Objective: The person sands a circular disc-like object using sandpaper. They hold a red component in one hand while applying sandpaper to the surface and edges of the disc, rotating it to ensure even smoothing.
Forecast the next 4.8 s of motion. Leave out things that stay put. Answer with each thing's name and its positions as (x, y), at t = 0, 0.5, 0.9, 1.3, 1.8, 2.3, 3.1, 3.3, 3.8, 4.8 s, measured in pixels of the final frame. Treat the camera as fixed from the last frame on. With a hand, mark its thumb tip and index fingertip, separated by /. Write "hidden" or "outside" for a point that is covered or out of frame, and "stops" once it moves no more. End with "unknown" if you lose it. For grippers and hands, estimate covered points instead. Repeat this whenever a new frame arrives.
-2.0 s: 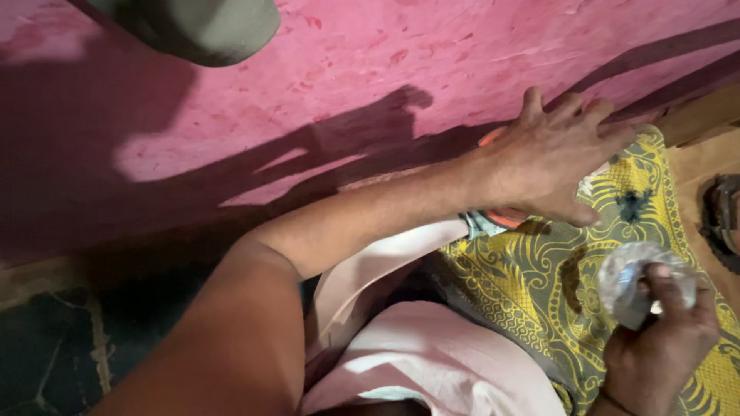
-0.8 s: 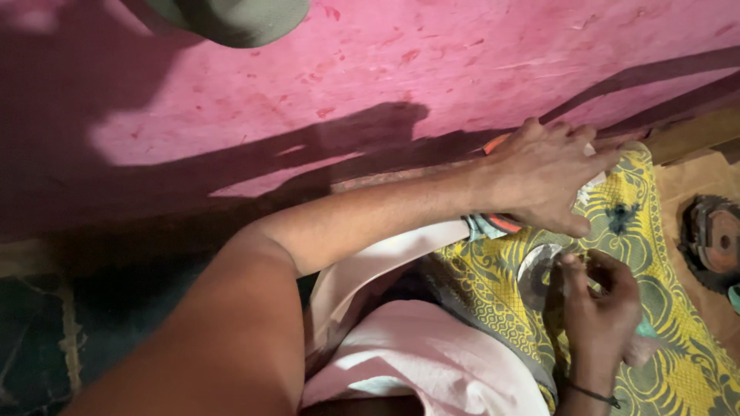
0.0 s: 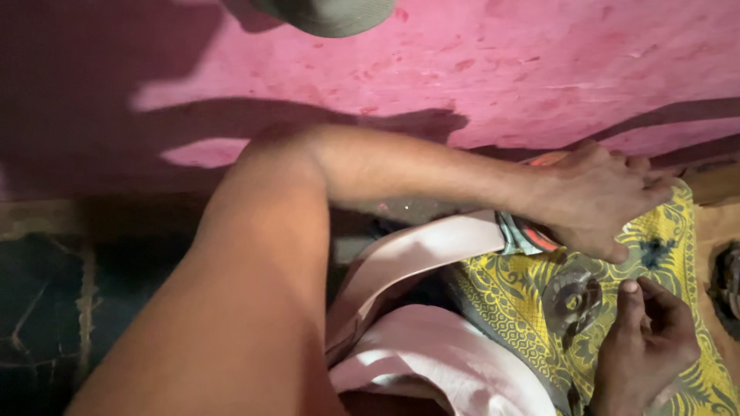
gray abrasive disc: (575, 300) (576, 288) (622, 317) (648, 304) (633, 292) (623, 293) (628, 291) (627, 291) (634, 284) (631, 284)
red metal cutter head: (540, 233) (541, 236) (541, 237) (589, 226) (594, 229) stops
left hand: (615, 256)/(670, 176) (625, 250)/(651, 177) (638, 239)/(634, 169) (580, 268)/(641, 211) (578, 251)/(620, 224) (583, 251)/(640, 211) (589, 247)/(624, 227) (599, 249)/(644, 225) (596, 250)/(643, 230) (588, 253)/(639, 226)
right hand: (629, 290)/(634, 288) (554, 286)/(601, 274) (639, 296)/(648, 303) (676, 279)/(687, 268) (647, 266)/(667, 259) (638, 262)/(659, 254) (647, 260)/(659, 254) stops

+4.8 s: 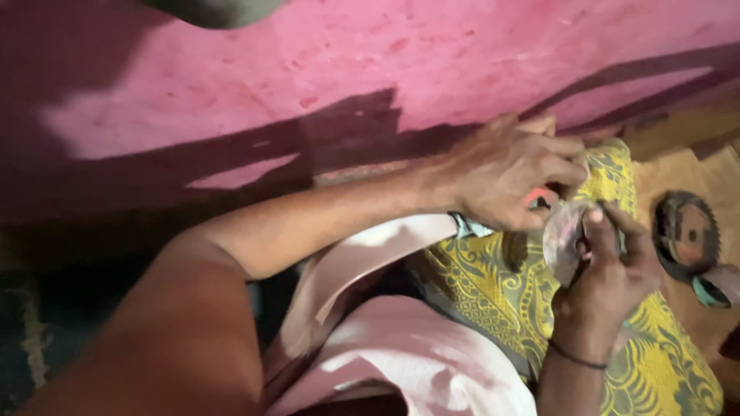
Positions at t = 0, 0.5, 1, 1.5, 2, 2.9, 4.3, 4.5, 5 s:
gray abrasive disc: (580, 244) (578, 256) (572, 253) (576, 246) (697, 303) (562, 266) (564, 261) (574, 251) (564, 261)
red metal cutter head: (538, 198) (540, 203) (536, 202) (535, 200) (533, 201) (530, 204) (526, 208) stops
left hand: (536, 220)/(578, 186) (536, 216)/(574, 186) (531, 215)/(564, 192) (534, 222)/(557, 198) (534, 219)/(550, 204) stops
right hand: (594, 217)/(604, 209) (591, 220)/(603, 211) (591, 221)/(604, 213) (592, 220)/(600, 216) (726, 293)/(733, 278) (576, 238)/(592, 228) (586, 232)/(599, 225) stops

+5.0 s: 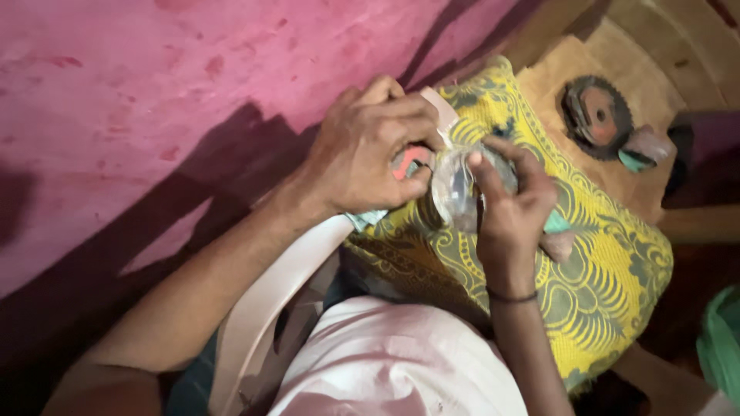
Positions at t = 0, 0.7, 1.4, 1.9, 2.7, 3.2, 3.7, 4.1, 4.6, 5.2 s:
gray abrasive disc: (473, 188) (473, 180) (479, 205) (482, 192) (480, 183) (484, 179) (479, 187) (481, 180) stops
red metal cutter head: (408, 162) (406, 161) (424, 167) (425, 160) (421, 158) stops
left hand: (420, 173)/(430, 147) (423, 169)/(434, 146) (442, 166)/(454, 145) (440, 170)/(458, 145) (440, 170)/(456, 144) (437, 167)/(450, 143) (435, 165)/(450, 140) (438, 166)/(451, 142) (435, 172)/(450, 147) (434, 173)/(452, 145)

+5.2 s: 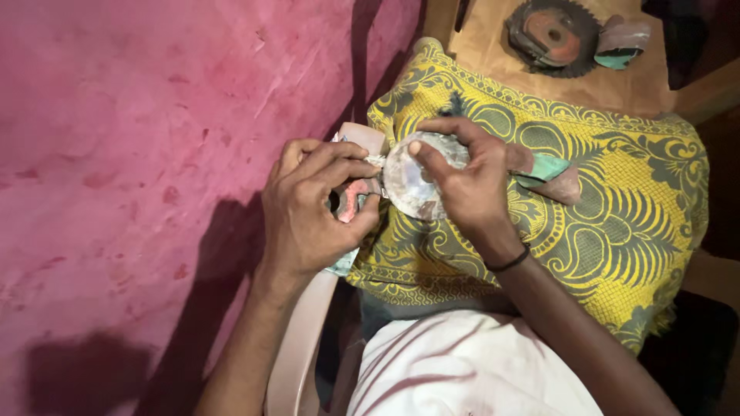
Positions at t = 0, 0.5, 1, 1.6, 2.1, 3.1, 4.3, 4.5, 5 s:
gray abrasive disc: (427, 176) (443, 213) (435, 212) (461, 192) (482, 177) (475, 184) (471, 191) (469, 192) (471, 203)
red metal cutter head: (349, 200) (348, 192) (339, 190) (233, 141) (292, 154) (305, 179) (333, 169) (327, 168) (335, 157)
left hand: (372, 202)/(372, 172) (378, 213)/(353, 136) (364, 218)/(344, 135) (154, 116)/(241, 82) (302, 163)/(322, 134) (317, 187)/(328, 190) (377, 188)/(333, 144) (385, 174)/(332, 160) (383, 138)/(331, 144)
right hand: (419, 153)/(426, 137) (429, 196)/(429, 179) (412, 248)/(419, 173) (447, 198)/(447, 152) (514, 151)/(461, 146) (524, 145)/(437, 150) (506, 155)/(442, 161) (505, 156)/(442, 164) (463, 173)/(457, 183)

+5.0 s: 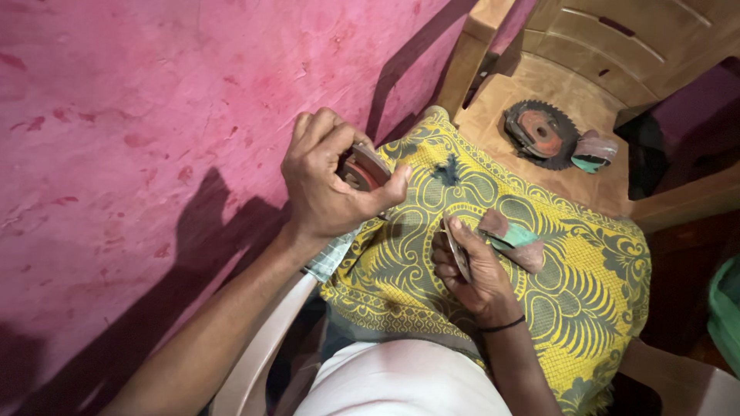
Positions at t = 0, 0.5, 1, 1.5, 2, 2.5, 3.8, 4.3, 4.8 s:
gray abrasive disc: (457, 250) (447, 242) (442, 248) (428, 259) (420, 249) (417, 256) (420, 261) (417, 262) (411, 258)
red metal cutter head: (363, 172) (361, 167) (362, 168) (382, 187) (386, 192) (381, 195) (387, 196) (383, 195) (377, 196)
left hand: (406, 167)/(362, 161) (351, 133)/(335, 150) (372, 153)/(367, 165) (377, 143)/(371, 154) (377, 148)/(372, 156) (372, 148)/(370, 154) (373, 144)/(368, 156) (364, 141)/(372, 156) (362, 149)/(368, 165)
right hand: (455, 222)/(448, 229) (445, 218)/(444, 199) (430, 223)/(437, 204) (417, 234)/(422, 214) (412, 224)/(418, 210) (407, 226)/(413, 212) (409, 221)/(417, 207) (407, 220)/(414, 204) (404, 227)/(412, 213)

